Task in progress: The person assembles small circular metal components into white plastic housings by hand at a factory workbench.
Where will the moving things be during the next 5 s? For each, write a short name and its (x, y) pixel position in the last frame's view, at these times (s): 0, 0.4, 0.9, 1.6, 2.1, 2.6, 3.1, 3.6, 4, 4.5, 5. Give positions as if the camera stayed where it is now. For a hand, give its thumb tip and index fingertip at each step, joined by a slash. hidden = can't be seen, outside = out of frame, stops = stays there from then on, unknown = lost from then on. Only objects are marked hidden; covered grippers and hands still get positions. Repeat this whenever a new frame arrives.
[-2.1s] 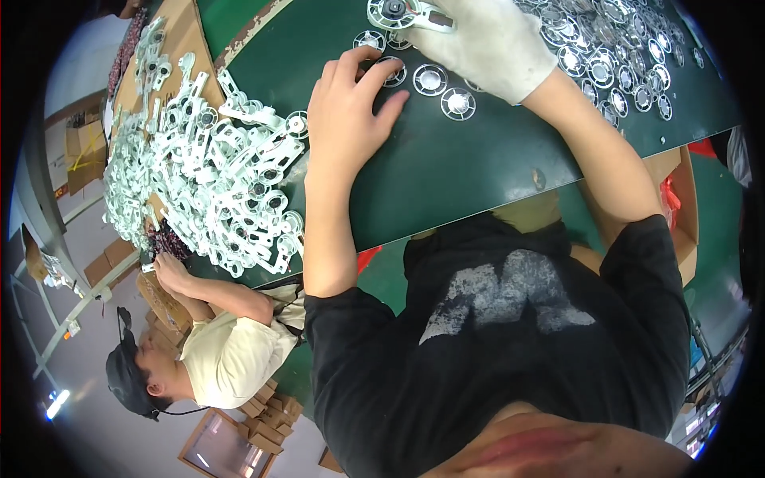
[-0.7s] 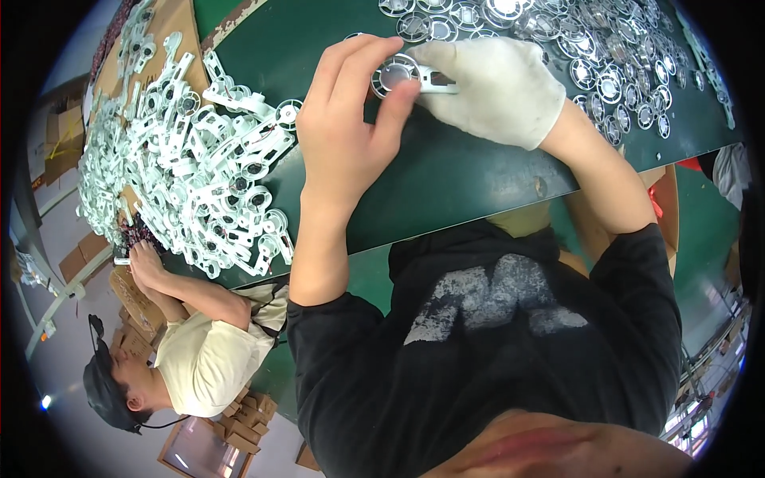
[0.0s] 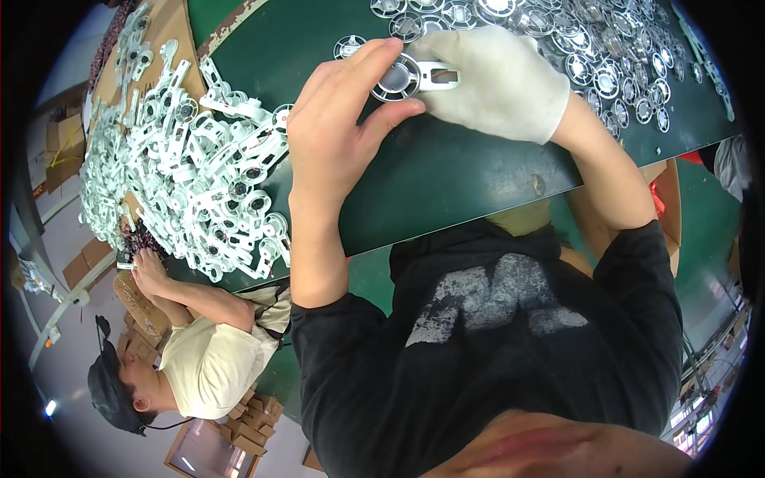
white plastic housing: (416, 76) (422, 82) (422, 77) (393, 86) hidden hidden hidden hidden hidden hidden hidden
round chrome spoked cap: (396, 76) (402, 84) (404, 79) (385, 100) hidden hidden hidden hidden hidden hidden hidden
white plastic housing: (275, 124) (275, 124) (275, 124) (275, 124) (275, 124) (281, 126) (419, 7) (412, 26) (410, 42) (412, 63) (403, 64)
round chrome spoked cap: (349, 48) (349, 48) (349, 48) (349, 48) (349, 48) (349, 48) (349, 48) (347, 55) (335, 51) (390, 62) (379, 61)
left hand: (412, 104)/(396, 42) (399, 115)/(401, 39) (416, 111)/(408, 47) (414, 107)/(412, 57) (253, 29)/(252, 24) (289, 127)/(278, 99) (367, 62)/(346, 15) (338, 58)/(330, 44) (355, 59)/(324, 37) (414, 83)/(383, 39) (404, 78)/(374, 35)
right hand: (424, 84)/(418, 56) (404, 115)/(434, 108) (398, 104)/(439, 121) (401, 99)/(413, 71) (410, 78)/(405, 52) (406, 79)/(401, 54) (399, 39)/(403, 22) (417, 43)/(430, 20) (424, 55)/(433, 27) (431, 68)/(424, 40) (416, 81)/(418, 71)

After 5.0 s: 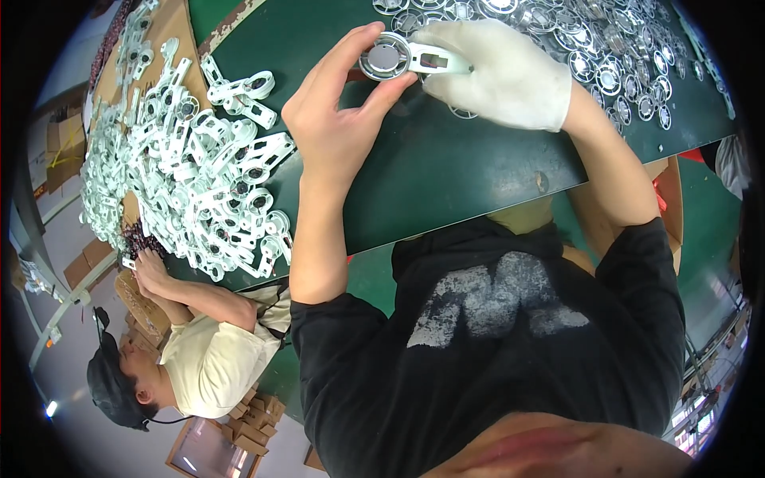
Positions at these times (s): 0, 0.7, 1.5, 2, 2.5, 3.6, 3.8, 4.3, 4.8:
white plastic housing: (409, 57) (402, 75) hidden hidden hidden hidden hidden hidden hidden
round chrome spoked cap: (384, 56) (399, 82) hidden hidden hidden hidden hidden hidden hidden
white plastic housing: (245, 87) (245, 87) (245, 87) (250, 55) (364, 16) outside outside (417, 7) (418, 42)
round chrome spoked cap: hidden hidden hidden hidden hidden (433, 69) (419, 72) (402, 74) (380, 64)
left hand: (407, 74)/(377, 30) (406, 93)/(412, 42) outside (278, 54)/(257, 35) outside (434, 107)/(438, 76) (408, 89)/(413, 82) (412, 95)/(405, 55) (405, 86)/(369, 40)
right hand: (420, 77)/(422, 67) (390, 105)/(412, 93) (393, 105)/(401, 95) (391, 94)/(382, 50) (391, 54)/(385, 5) outside/(440, 19) outside/(438, 27) (427, 7)/(441, 35) (430, 52)/(441, 69)

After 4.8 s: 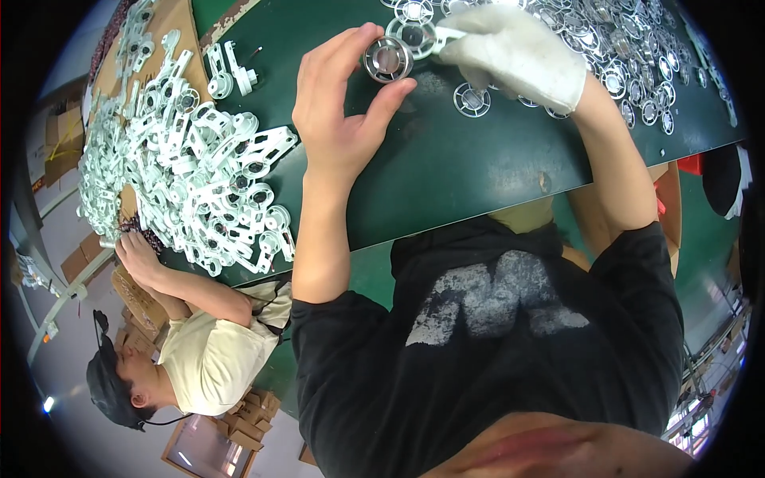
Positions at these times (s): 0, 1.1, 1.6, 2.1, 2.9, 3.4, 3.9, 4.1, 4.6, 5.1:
white plastic housing: (428, 38) (416, 54) (403, 58) hidden hidden hidden hidden hidden hidden hidden
round chrome spoked cap: (387, 60) (408, 66) (398, 70) hidden hidden hidden hidden hidden hidden hidden
white plastic housing: (239, 68) (239, 68) (239, 68) (239, 68) outside (430, 0) (430, 13) (424, 37) (412, 58) (410, 65)
round chrome spoked cap: hidden hidden hidden hidden (478, 101) (430, 84) (416, 66) (389, 49) (393, 56) (390, 63)
left hand: (412, 82)/(377, 35) (428, 99)/(405, 35) (404, 65)/(401, 38) (237, 16)/(226, 20) (438, 56)/(411, 6) (430, 64)/(423, 60) (423, 78)/(405, 43) (407, 63)/(386, 17) (413, 72)/(389, 39) (409, 79)/(382, 53)
right hand: (439, 49)/(448, 67) (392, 86)/(403, 81) (396, 88)/(404, 59) (412, 72)/(403, 48) outside (458, 7)/outside (453, 20)/outside (441, 39)/(442, 20) (429, 61)/(420, 33) (414, 74)/(419, 65)

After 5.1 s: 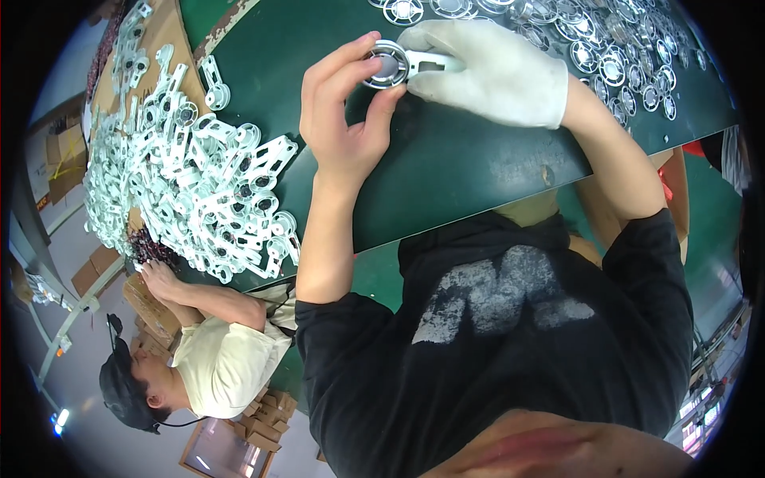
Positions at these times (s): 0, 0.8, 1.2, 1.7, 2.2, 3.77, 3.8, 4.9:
white plastic housing: (406, 63) (395, 90) (304, 1) hidden hidden hidden hidden hidden
round chrome spoked cap: (384, 65) (397, 102) (283, 15) hidden hidden hidden hidden hidden
white plastic housing: (215, 84) (215, 84) (215, 84) (214, 85) (395, 31) outside outside (437, 37)
round chrome spoked cap: hidden hidden hidden hidden hidden (380, 49) (375, 38) (418, 52)
left hand: (406, 78)/(376, 54) (419, 97)/(410, 58) (252, 8)/(269, 13) (236, 83)/(205, 99) outside/(371, 17) (394, 62)/(371, 30) (389, 53)/(368, 21) (418, 71)/(412, 26)
right hand: (410, 73)/(415, 63) (389, 109)/(401, 77) (407, 19)/(393, 1) (413, 24)/(388, 10) (423, 34)/(411, 7) (441, 18)/(449, 7) (453, 20)/(457, 5) (407, 68)/(432, 72)

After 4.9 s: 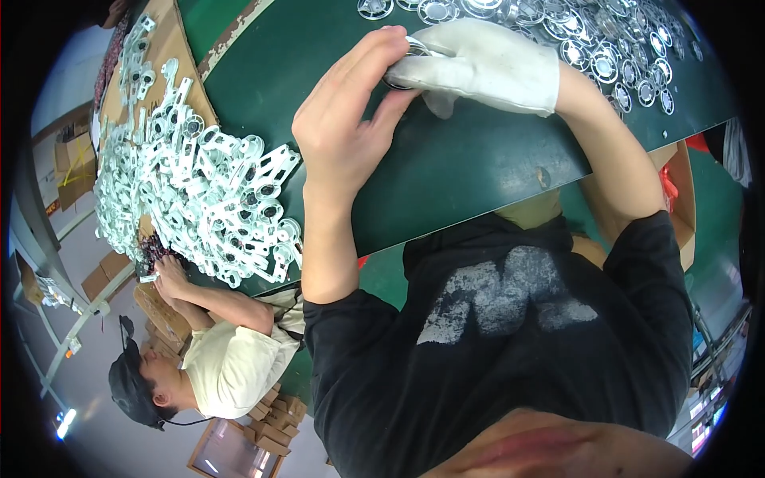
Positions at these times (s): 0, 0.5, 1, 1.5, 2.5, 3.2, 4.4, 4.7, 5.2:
white plastic housing: (418, 48) (395, 59) (390, 41) hidden hidden hidden hidden hidden hidden
round chrome spoked cap: (406, 62) (391, 74) (388, 52) hidden hidden hidden hidden hidden hidden
white plastic housing: hidden hidden hidden hidden (353, 13) (414, 7) (410, 62) stops
left hand: (408, 81)/(397, 38) (399, 81)/(392, 27) (393, 45)/(394, 24) (178, 53)/(172, 49) (357, 47)/(312, 9) (376, 30)/(370, 7) (408, 80)/(377, 43) (408, 75)/(375, 45) (417, 73)/(364, 49)
right hand: (395, 79)/(423, 80) (383, 89)/(382, 68) (385, 71)/(396, 48) (398, 72)/(385, 45) (383, 71)/(380, 47) (426, 23)/(430, 13) (424, 68)/(419, 44) (425, 65)/(418, 43) (420, 70)/(416, 48)

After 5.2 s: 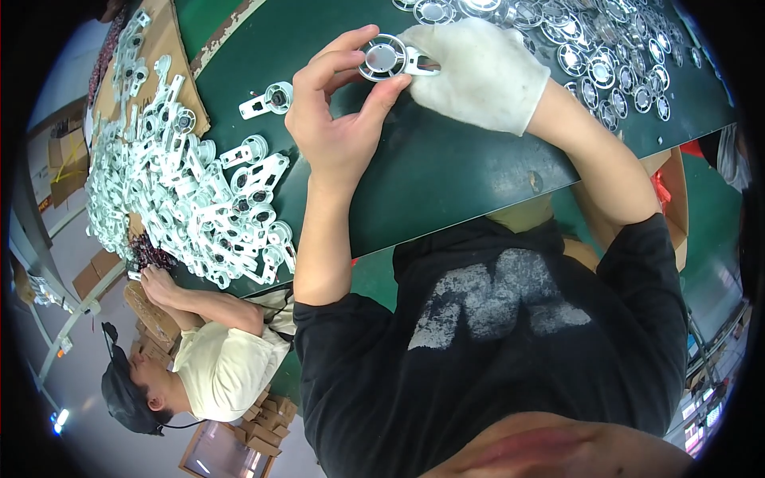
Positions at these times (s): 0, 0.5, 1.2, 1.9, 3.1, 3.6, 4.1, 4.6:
white plastic housing: (403, 60) (405, 63) (388, 87) (248, 25) hidden hidden hidden hidden
round chrome spoked cap: (381, 57) (383, 61) (384, 103) hidden hidden hidden hidden hidden
white plastic housing: (267, 102) (267, 102) (267, 102) (267, 102) outside (407, 34) (410, 76) (409, 76)
round chrome spoked cap: hidden hidden hidden hidden outside (348, 41) (384, 74) (385, 76)
left hand: (409, 75)/(356, 49) (406, 82)/(360, 55) (404, 116)/(396, 54) outside/(241, 6) outside (364, 68)/(332, 36) (405, 89)/(368, 40) (417, 97)/(390, 49)
right hand: (413, 72)/(409, 49) (414, 74)/(414, 54) (383, 114)/(389, 83) (380, 82)/(381, 63) (398, 7)/outside (427, 47)/(432, 36) (437, 84)/(435, 75) (425, 84)/(427, 73)

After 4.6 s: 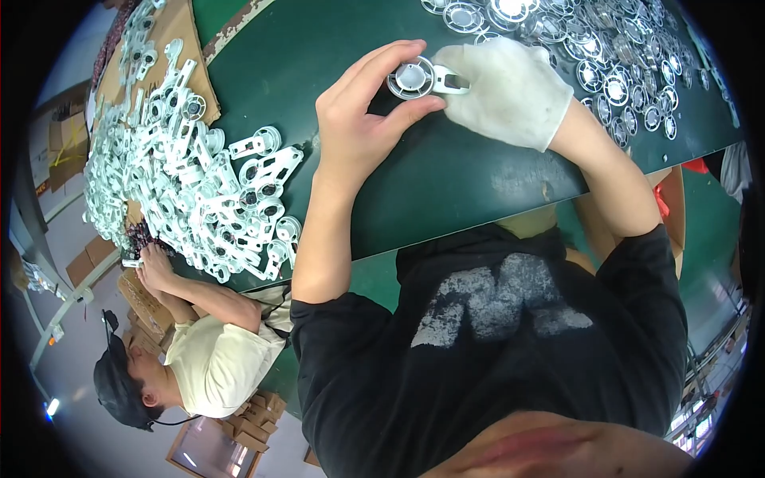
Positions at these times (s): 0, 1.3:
white plastic housing: (430, 79) (390, 47)
round chrome spoked cap: (410, 76) (367, 38)
left hand: (439, 100)/(418, 50) (357, 19)/(371, 21)
right hand: (448, 88)/(449, 77) (412, 74)/(425, 49)

